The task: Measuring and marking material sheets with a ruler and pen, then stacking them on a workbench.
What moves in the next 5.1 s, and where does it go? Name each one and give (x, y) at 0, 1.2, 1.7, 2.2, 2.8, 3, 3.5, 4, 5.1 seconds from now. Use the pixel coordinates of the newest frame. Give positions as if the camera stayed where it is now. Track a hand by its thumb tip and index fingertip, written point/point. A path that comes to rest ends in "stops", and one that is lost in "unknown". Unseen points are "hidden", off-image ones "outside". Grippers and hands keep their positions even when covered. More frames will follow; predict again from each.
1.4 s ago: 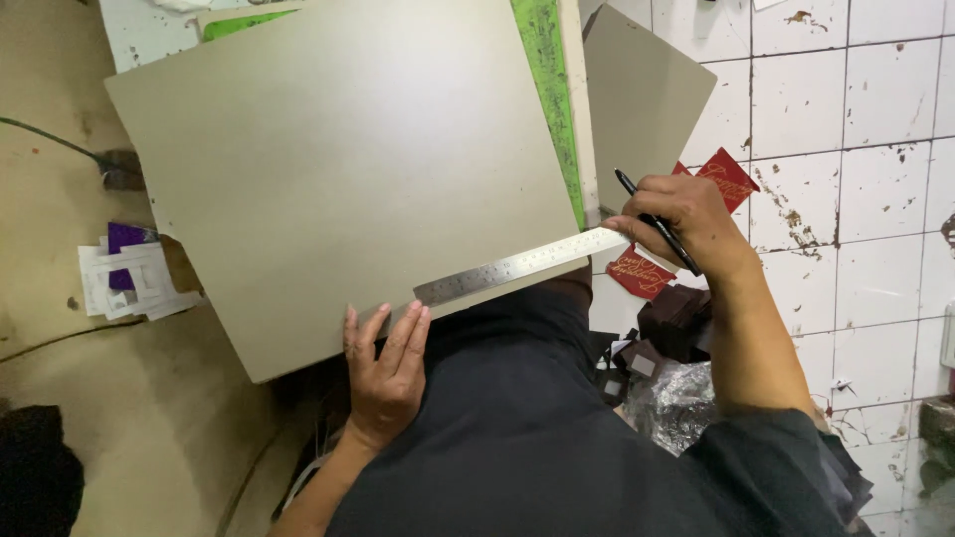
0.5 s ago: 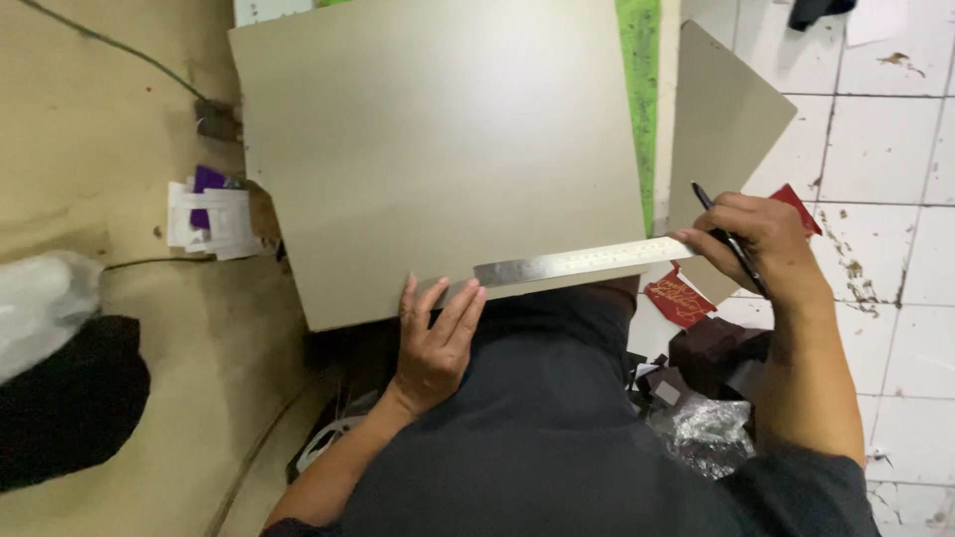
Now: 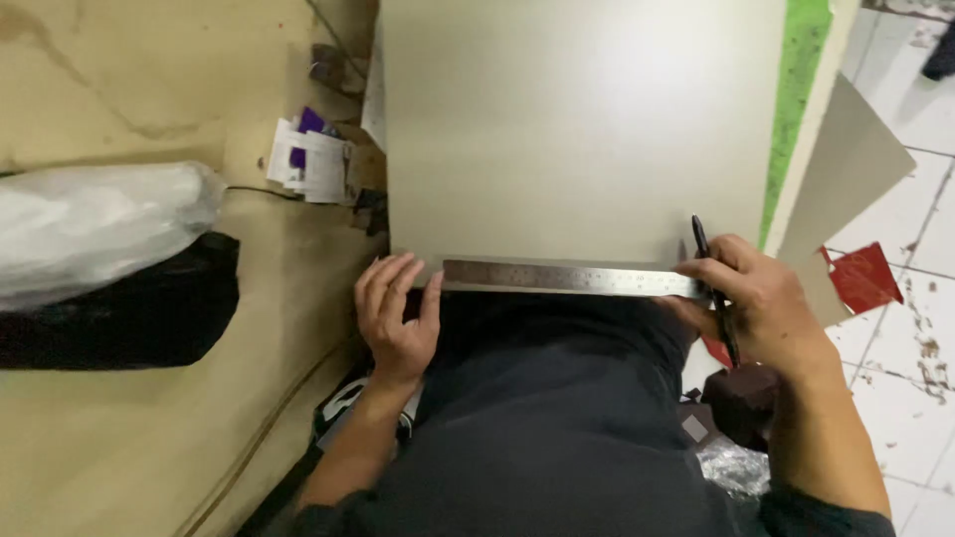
steel ruler: (600, 279) (541, 270) (536, 269) (539, 270) (539, 270) (542, 271) (637, 284) (721, 282) (721, 283)
black pen: (715, 289) (642, 291) (659, 261) (641, 259) (638, 261) (638, 264) (790, 281) (896, 300) (892, 308)
thin stack of grey boards: (579, 112) (573, 127) (570, 126) (568, 126) (568, 123) (568, 125) (577, 126) (580, 126) (574, 142)
left hand: (438, 275)/(422, 264) (414, 275)/(391, 261) (412, 275)/(388, 261) (411, 275)/(389, 260) (412, 275)/(390, 260) (415, 275)/(392, 261) (502, 309)/(490, 281) (573, 290)/(585, 282) (575, 296)/(583, 279)
right hand: (668, 300)/(680, 272) (602, 281)/(613, 261) (596, 261)/(588, 262) (578, 265)/(575, 261) (580, 266)/(578, 263) (582, 269)/(578, 267) (734, 267)/(777, 245) (863, 242)/(872, 268) (872, 244)/(874, 268)

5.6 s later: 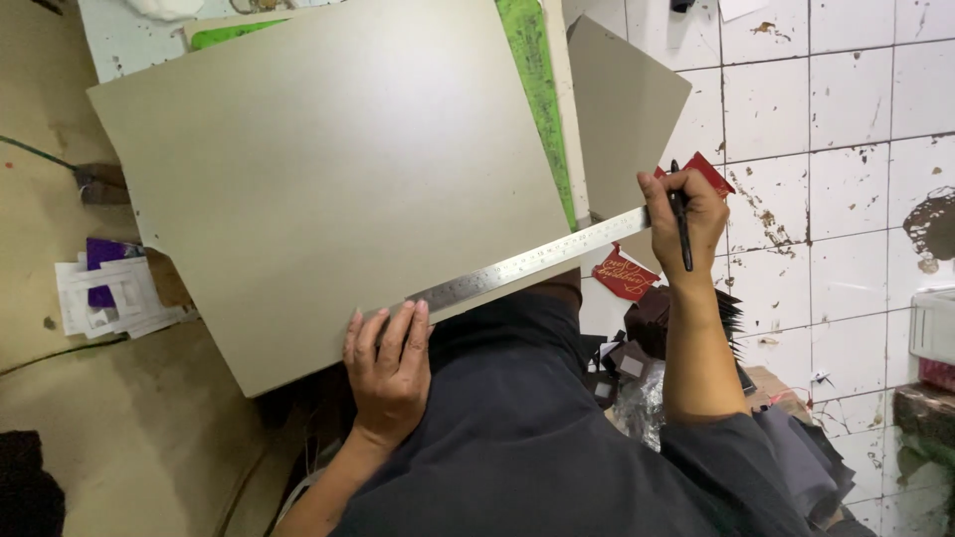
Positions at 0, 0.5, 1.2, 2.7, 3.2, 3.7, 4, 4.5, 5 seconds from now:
steel ruler: (543, 257) (545, 255) (538, 265) (735, 90) (678, 159) (636, 63) (369, 25) outside outside
black pen: (680, 216) (681, 216) (686, 216) (720, 240) (664, 227) (727, 186) (569, 114) outside hidden
thin stack of grey boards: (343, 179) (343, 178) (363, 187) (363, 191) (355, 185) (375, 199) (381, 195) (372, 196) (365, 199)
left hand: (426, 325)/(424, 305) (424, 324)/(423, 305) (427, 326)/(424, 308) (246, 265)/(162, 233) (221, 257)/(173, 240) (197, 243)/(170, 234) (171, 203)/(160, 194) (149, 177)/(142, 163) (145, 179)/(138, 162)
right hand: (641, 174)/(652, 193) (644, 174)/(655, 200) (649, 172)/(661, 196) (690, 210)/(699, 182) (641, 210)/(650, 189) (674, 178)/(668, 142) (513, 118)/(499, 73) outside outside

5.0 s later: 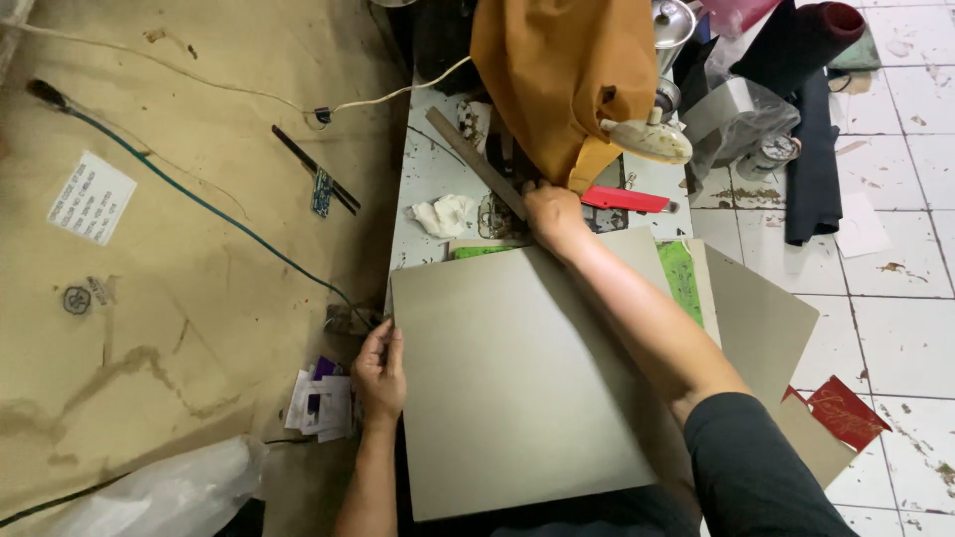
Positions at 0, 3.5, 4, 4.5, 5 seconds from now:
steel ruler: (483, 170) (504, 202) stops
thin stack of grey boards: (534, 373) (553, 332) (607, 341) (637, 351) (664, 390)
thick stack of grey boards: hidden hidden hidden (768, 453) (645, 458)
left hand: (397, 332)/(393, 320) (420, 294)/(411, 274) (431, 295)/(408, 281) (384, 397)/(423, 339) (434, 447)/(418, 363)

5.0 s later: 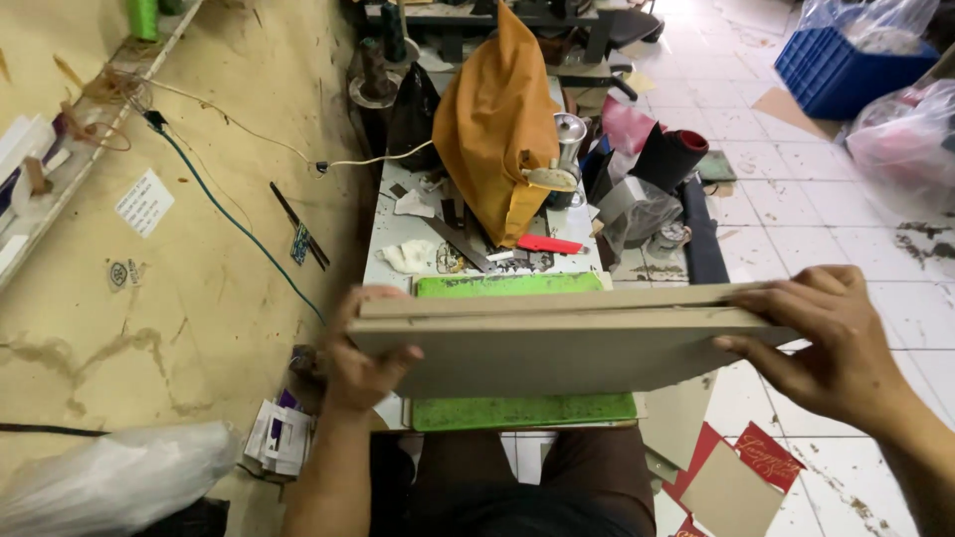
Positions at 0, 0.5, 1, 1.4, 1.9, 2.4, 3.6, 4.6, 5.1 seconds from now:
thin stack of grey boards: (575, 301) (548, 280) (561, 312) (581, 326) (584, 316) (585, 314) (613, 292) stops
thick stack of grey boards: (567, 355) (548, 339) (541, 358) (566, 365) (565, 365) (567, 362) (572, 357) stops
left hand: (412, 350)/(399, 302) (490, 333)/(450, 240) (482, 324)/(475, 255) (520, 333)/(533, 289) (515, 333)/(527, 291) (521, 328)/(531, 285) (524, 324)/(533, 282) stops
right hand: (720, 348)/(729, 305) (653, 333)/(671, 280) (646, 394)/(671, 365) (589, 300)/(579, 328) (577, 289)/(588, 314) (573, 291)/(578, 312) (571, 288)/(595, 311) (573, 292)/(581, 314) (580, 290)/(591, 308)

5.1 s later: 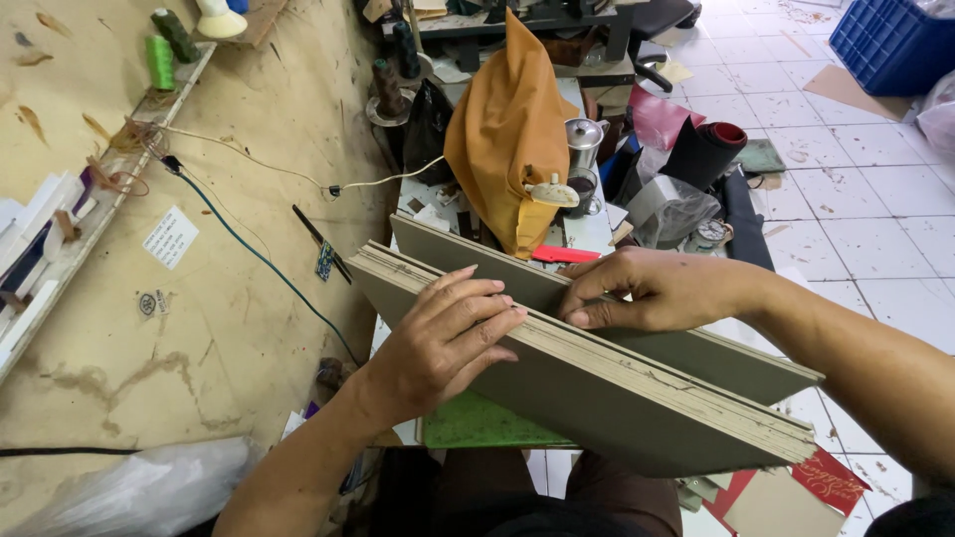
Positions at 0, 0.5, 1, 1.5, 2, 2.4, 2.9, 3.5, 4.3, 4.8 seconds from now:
right hand: (567, 326)/(583, 343) (563, 319)/(599, 341) (564, 331)/(587, 344) (565, 323)/(566, 343) (561, 328)/(597, 346) (596, 299)/(557, 314) (578, 324)/(570, 338) (583, 321)/(580, 331) (583, 330)/(568, 334) (594, 323)/(561, 328)

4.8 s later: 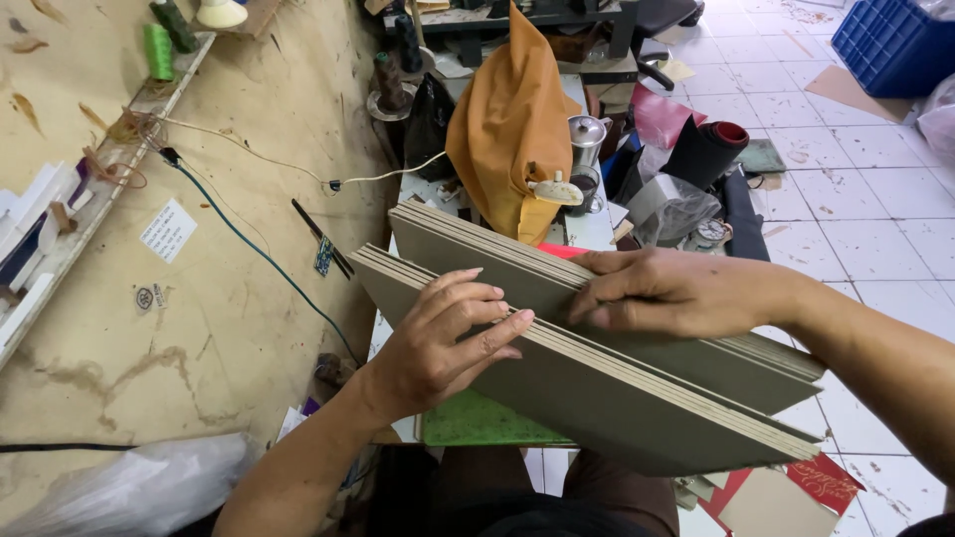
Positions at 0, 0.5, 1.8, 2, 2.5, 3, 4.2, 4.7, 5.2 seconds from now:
left hand: (520, 345)/(528, 317) (520, 344)/(529, 321) (523, 345)/(530, 328) (522, 345)/(529, 327) (522, 346)/(529, 329) (522, 346)/(528, 329) (523, 348)/(525, 336) stops
right hand: (601, 323)/(565, 327) (596, 345)/(571, 332) (601, 336)/(562, 325) (602, 320)/(565, 326) (596, 354)/(571, 336) (596, 350)/(572, 333) (601, 362)/(576, 347) (602, 360)/(577, 343) (602, 350)/(558, 325)

